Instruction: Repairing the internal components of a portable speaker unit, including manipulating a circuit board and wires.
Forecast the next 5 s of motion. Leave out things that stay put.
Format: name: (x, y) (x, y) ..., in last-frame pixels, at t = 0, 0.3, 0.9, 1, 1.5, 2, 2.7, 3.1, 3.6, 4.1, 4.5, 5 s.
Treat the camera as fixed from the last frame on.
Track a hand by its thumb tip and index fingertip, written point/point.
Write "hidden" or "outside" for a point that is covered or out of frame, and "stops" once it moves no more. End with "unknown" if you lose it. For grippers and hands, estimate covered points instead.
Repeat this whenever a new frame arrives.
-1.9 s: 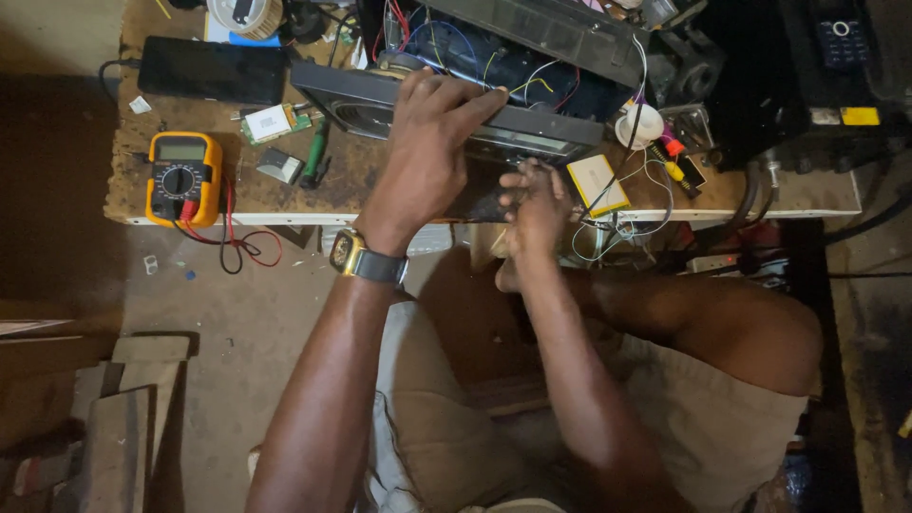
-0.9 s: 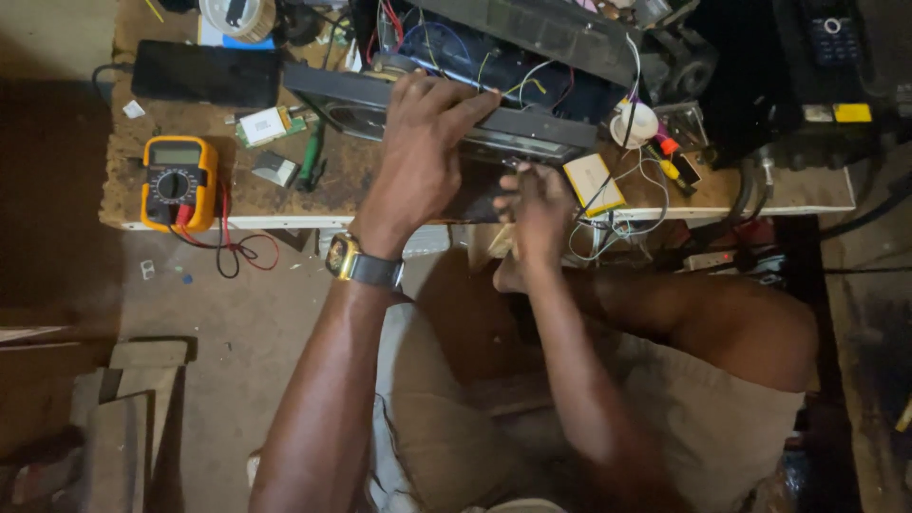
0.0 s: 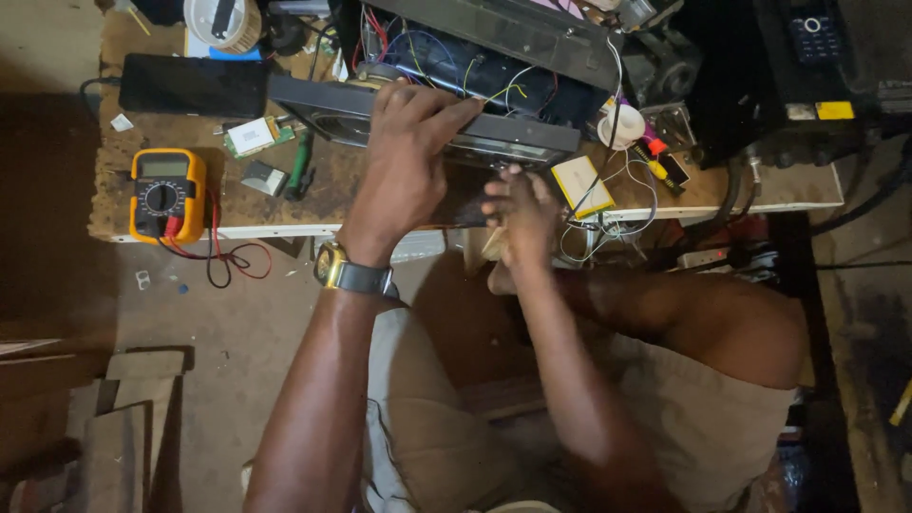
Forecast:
black radio front panel with speaker and circuit board: (425, 123) (432, 127) (417, 130) (416, 130) (410, 128) (419, 123) (403, 122) (396, 127) (401, 131) (435, 153) (449, 143) (380, 271)
left hand: (431, 138)/(478, 100) (436, 136)/(480, 104) (435, 135)/(480, 102) (433, 133)/(481, 102) (438, 129)/(475, 98) (434, 134)/(481, 103) (439, 124)/(478, 100) (439, 128)/(475, 103) (454, 141)/(481, 120) (442, 226)/(465, 207) (429, 241)/(451, 237) (435, 254)/(450, 251)
right hand: (513, 171)/(504, 173) (514, 172)/(512, 184) (521, 168)/(503, 171) (521, 167)/(504, 174) (518, 167)/(512, 170) (513, 171)/(512, 189) (517, 165)/(498, 171) (518, 169)/(505, 180) (521, 183)/(509, 177) (563, 182)/(527, 186) (539, 194)/(536, 198) (534, 242)/(525, 225)

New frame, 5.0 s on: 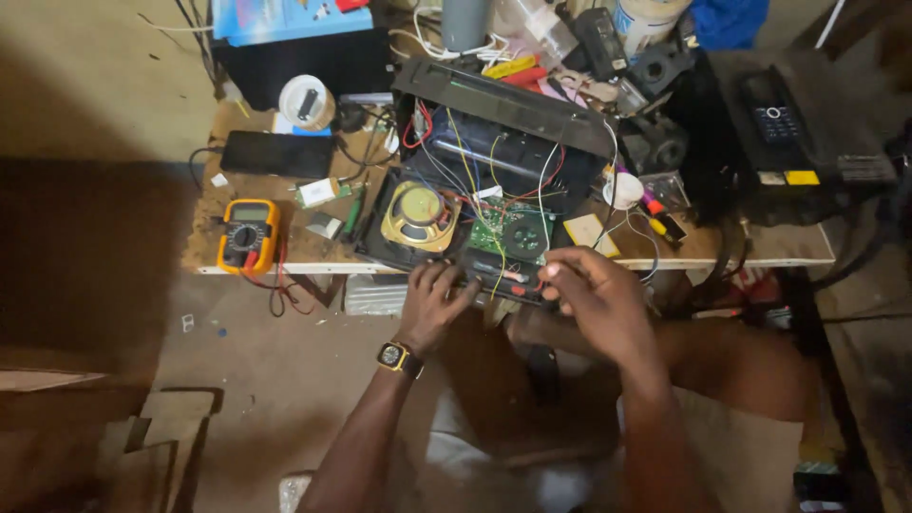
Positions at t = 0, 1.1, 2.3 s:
black radio front panel with speaker and circuit board: (459, 235) hidden (488, 220)
left hand: (464, 291)/(477, 288) (357, 465)/(345, 463) (339, 430)/(338, 429)

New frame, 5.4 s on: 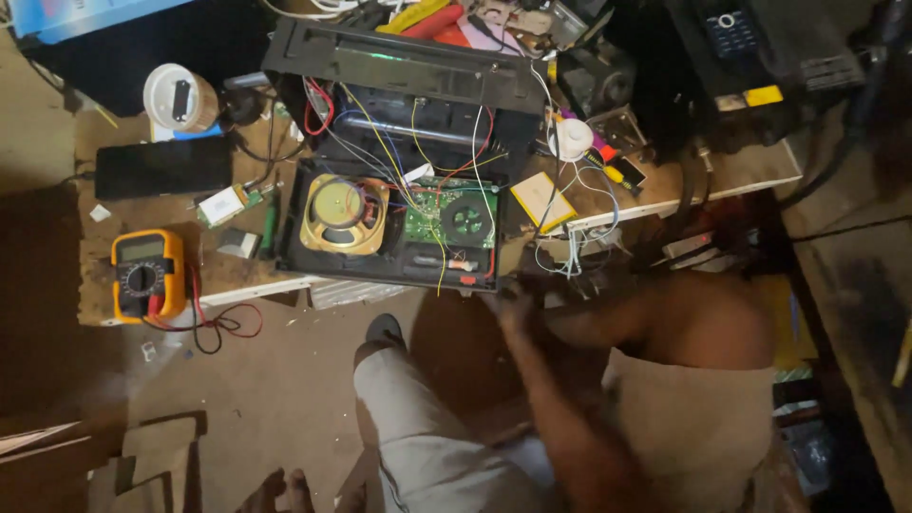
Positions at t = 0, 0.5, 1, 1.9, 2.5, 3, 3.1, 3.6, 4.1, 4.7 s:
black radio front panel with speaker and circuit board: (396, 225) (396, 225) (396, 225) (387, 211) stops
loose yellow wire: (442, 256) (442, 256) (442, 256) (442, 256) (431, 242) (429, 240) (429, 241) (428, 242) (422, 240) (444, 250)
left hand: (332, 483)/(300, 463) (441, 310)/(430, 304) (468, 295)/(448, 283) (451, 291)/(444, 263) (439, 292)/(421, 258) (437, 289)/(419, 252) (437, 288)/(419, 253) (437, 289)/(417, 252) (434, 287)/(413, 252) (438, 286)/(435, 264)
right hand: (498, 291)/(496, 294) (498, 348)/(488, 339) (446, 240)/(430, 237) (483, 242)/(480, 237) (485, 256)/(468, 247) (484, 255)/(468, 249) (484, 255)/(469, 249) (479, 252)/(482, 256) (460, 270)/(459, 251) (461, 279)/(457, 276)

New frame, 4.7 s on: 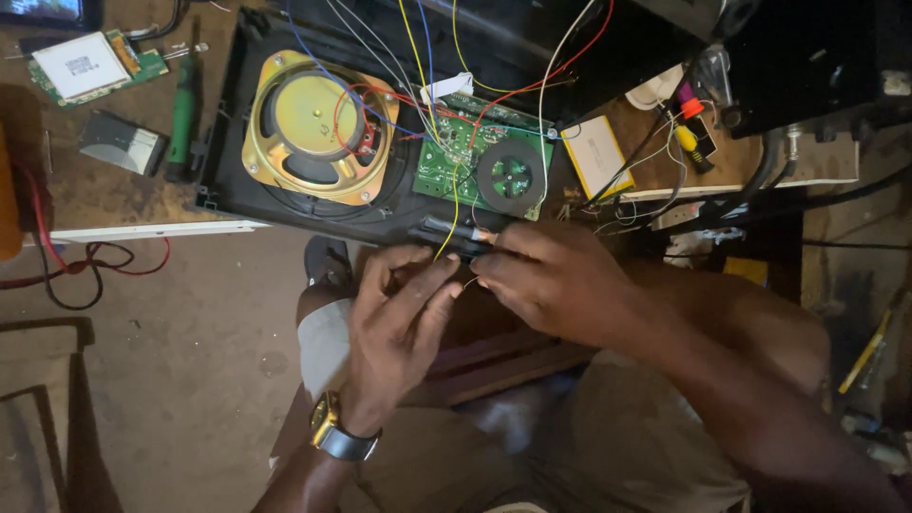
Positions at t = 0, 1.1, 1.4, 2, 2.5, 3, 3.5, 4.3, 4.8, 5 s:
loose yellow wire: (455, 221) (461, 220) (460, 220) (461, 217) (460, 218) (461, 215) (460, 214) (462, 219) (461, 218) (445, 201)
left hand: (452, 287)/(453, 257) (452, 287)/(456, 270) (449, 286)/(452, 269) (443, 283)/(450, 264) (444, 282)/(450, 260) (443, 282)/(453, 264) (440, 277)/(450, 259) (462, 290)/(470, 264) (469, 295)/(466, 252) (458, 290)/(442, 238)
right hand: (482, 277)/(477, 271) (484, 265)/(463, 240) (482, 261)/(461, 236) (479, 265)/(466, 250) (474, 266)/(460, 258) (482, 269)/(457, 255) (503, 253)/(484, 224) (523, 227)/(512, 207) (481, 252)/(460, 224) (490, 247)/(472, 215)

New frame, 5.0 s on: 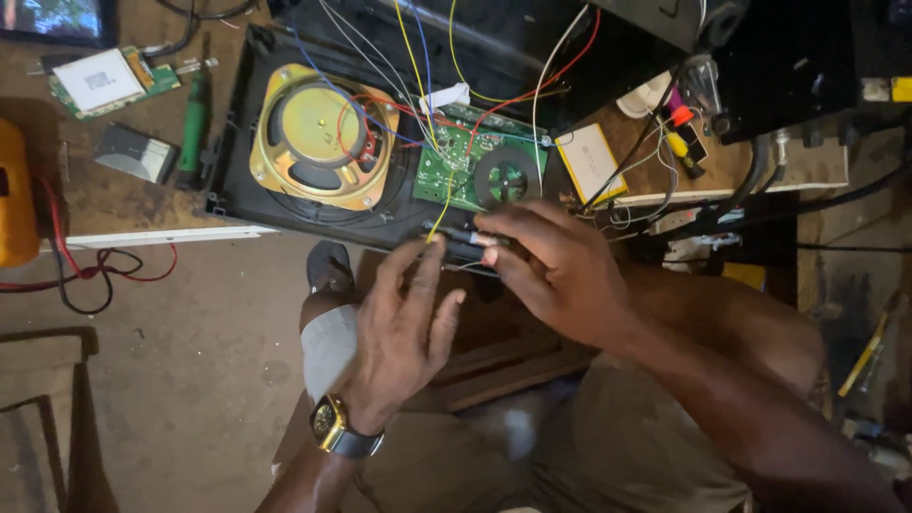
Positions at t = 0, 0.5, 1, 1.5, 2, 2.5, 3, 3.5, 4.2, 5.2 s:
loose yellow wire: (445, 207) (435, 204) (445, 212) (440, 178) stops
left hand: (458, 293)/(443, 242) (448, 286)/(431, 231) (431, 281)/(415, 249) (509, 245)/(477, 221) (471, 236)/(457, 247) (474, 242)/(462, 240) (466, 221)/(439, 246) (483, 226)/(474, 225) (475, 220)/(464, 223) (463, 229)/(450, 209)
right hand: (489, 250)/(471, 220) (481, 258)/(454, 233) (499, 253)/(483, 218) (522, 233)/(504, 205) (589, 241)/(566, 224) outside outside (842, 144)/(852, 124) outside (602, 243)/(610, 218)

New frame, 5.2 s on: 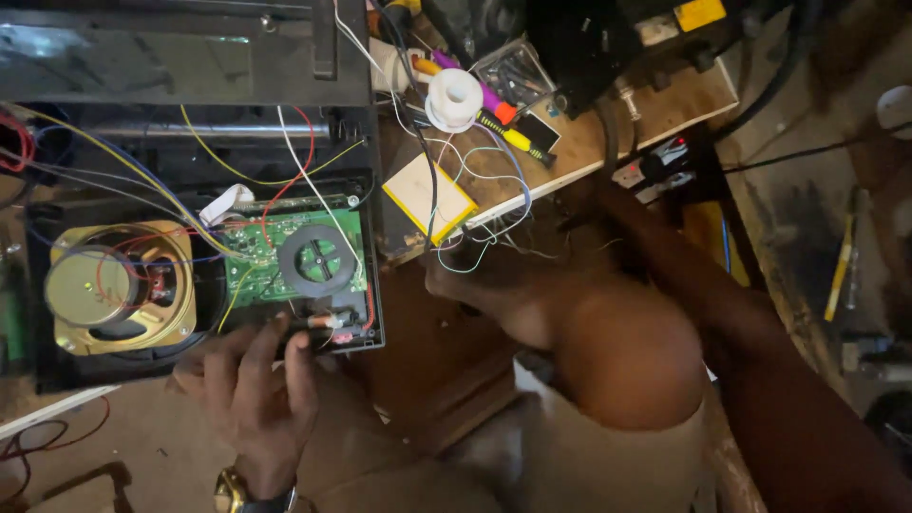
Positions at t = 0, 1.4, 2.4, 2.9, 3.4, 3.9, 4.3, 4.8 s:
left hand: (301, 338)/(283, 322) (301, 343)/(281, 328) (285, 371)/(263, 355) (283, 367)/(260, 353) (281, 369)/(258, 355) (283, 372)/(261, 352) (284, 382)/(260, 360) (295, 399)/(256, 368)
right hand: (555, 237)/(556, 208) (567, 209)/(587, 156) (565, 235)/(557, 204) (555, 224)/(551, 209) (564, 207)/(557, 213) (563, 225)/(563, 217) (615, 216)/(628, 217) (668, 399)/(648, 370)

